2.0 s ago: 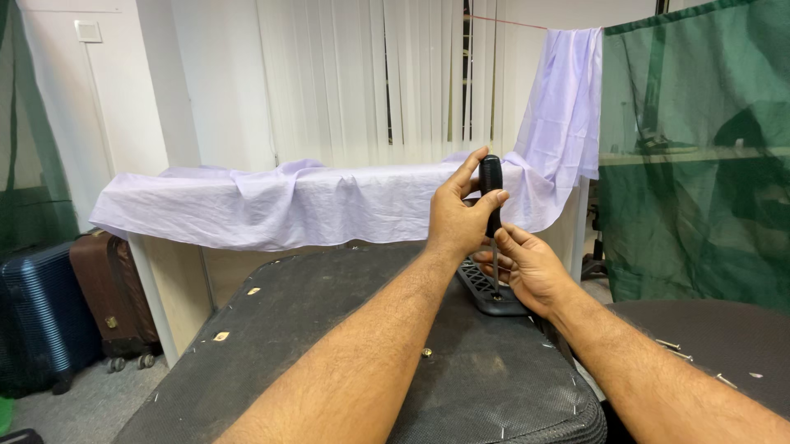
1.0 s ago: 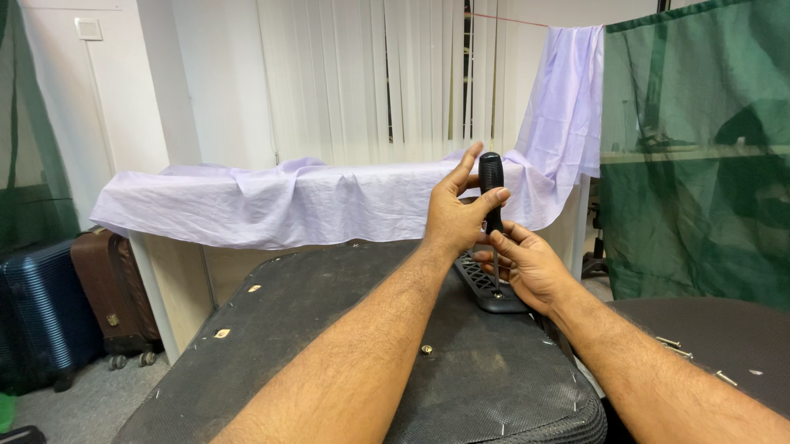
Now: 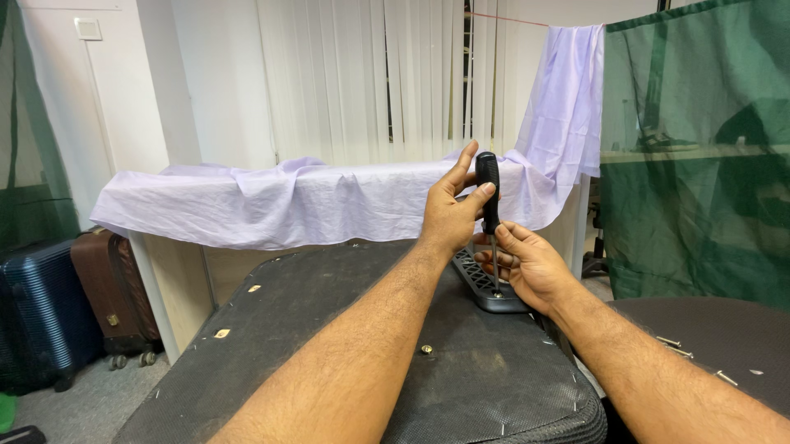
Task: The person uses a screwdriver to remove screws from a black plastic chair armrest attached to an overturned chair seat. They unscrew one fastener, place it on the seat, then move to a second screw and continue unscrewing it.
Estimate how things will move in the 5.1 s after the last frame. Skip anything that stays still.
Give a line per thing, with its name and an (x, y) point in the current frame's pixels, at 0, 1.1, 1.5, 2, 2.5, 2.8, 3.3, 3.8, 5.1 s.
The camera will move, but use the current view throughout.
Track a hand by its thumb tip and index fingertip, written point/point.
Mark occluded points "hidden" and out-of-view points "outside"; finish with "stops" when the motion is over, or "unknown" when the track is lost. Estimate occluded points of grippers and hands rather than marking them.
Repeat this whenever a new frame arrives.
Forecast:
left hand: (489, 187)/(473, 143) (499, 193)/(479, 147) (491, 183)/(473, 149) (493, 188)/(478, 147) (496, 189)/(474, 146) (495, 191)/(476, 146) (497, 188)/(469, 146) (498, 190)/(476, 147) (463, 162)/(474, 148)

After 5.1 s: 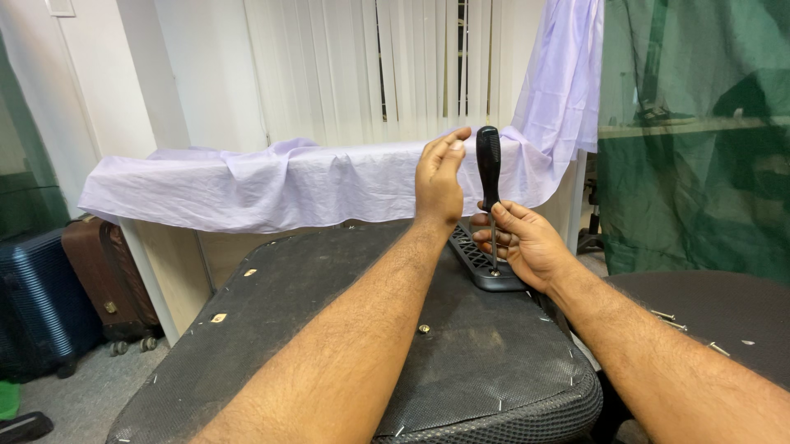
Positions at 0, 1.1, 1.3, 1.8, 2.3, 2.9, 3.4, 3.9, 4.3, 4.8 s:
left hand: (458, 140)/(470, 126) (461, 150)/(466, 151) (479, 154)/(464, 123) (493, 156)/(470, 128) (484, 157)/(477, 131) (481, 153)/(470, 129) (492, 161)/(476, 130) (481, 158)/(472, 130) (488, 159)/(469, 129) (487, 162)/(478, 134)
right hand: (501, 203)/(484, 209) (500, 204)/(480, 208) (497, 204)/(477, 207) (498, 204)/(485, 208) (503, 204)/(498, 184) (503, 203)/(484, 200) (496, 208)/(486, 193) stops

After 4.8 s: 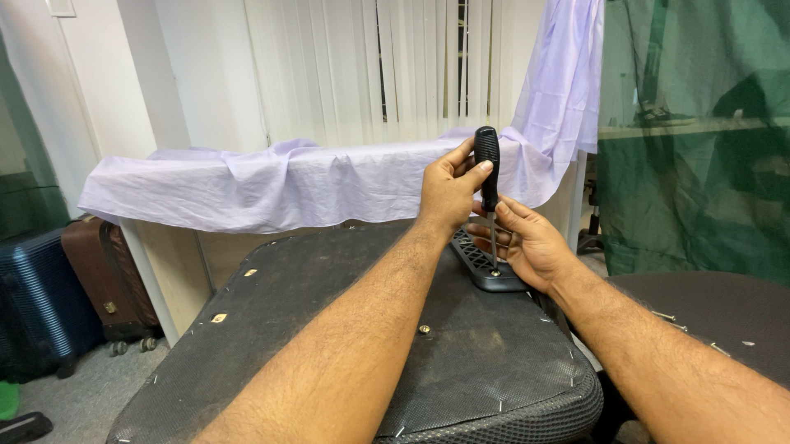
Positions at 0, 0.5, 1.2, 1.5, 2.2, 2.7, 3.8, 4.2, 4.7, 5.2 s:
left hand: (488, 164)/(479, 135) (497, 168)/(475, 138) (492, 163)/(481, 137) (491, 162)/(481, 137) (498, 159)/(482, 121) (490, 154)/(477, 115) stops
right hand: (503, 201)/(482, 193) (498, 207)/(486, 199) (502, 203)/(493, 198) (499, 201)/(489, 201) (489, 201)/(490, 185) (486, 197)/(483, 184) (485, 199)/(480, 189) (483, 204)/(481, 188) (485, 206)/(485, 189) (492, 199)/(488, 186)

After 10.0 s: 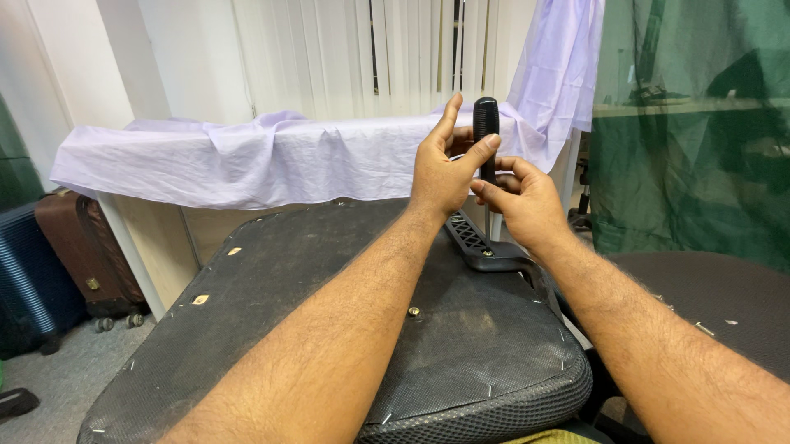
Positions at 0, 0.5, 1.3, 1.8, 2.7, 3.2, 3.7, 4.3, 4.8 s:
right hand: (477, 184)/(480, 168) (478, 184)/(484, 162) (486, 179)/(476, 173) (486, 179)/(477, 178) (486, 177)/(478, 172) (484, 179)/(483, 167) (494, 172)/(477, 172) (481, 185)/(481, 170) (484, 176)/(472, 173)

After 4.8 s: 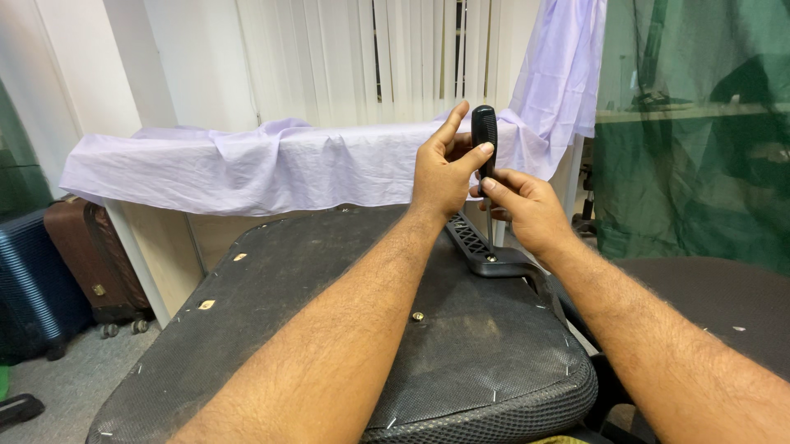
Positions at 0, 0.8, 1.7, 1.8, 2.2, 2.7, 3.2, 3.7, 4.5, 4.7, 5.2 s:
left hand: (487, 146)/(466, 102) (482, 144)/(470, 103) (476, 144)/(470, 101) (478, 145)/(471, 102) (489, 144)/(474, 97) (480, 144)/(466, 97) (470, 141)/(461, 97) (482, 137)/(458, 93) (487, 144)/(464, 96) (473, 136)/(459, 93) (484, 143)/(459, 97)
right hand: (486, 182)/(474, 178) (486, 184)/(472, 180) (483, 186)/(468, 181) (483, 185)/(469, 180) (477, 196)/(474, 178) (471, 194)/(474, 171) (477, 187)/(468, 176) (476, 190)/(475, 173) (474, 187)/(474, 173) (477, 184)/(472, 172) (473, 192)/(476, 176)

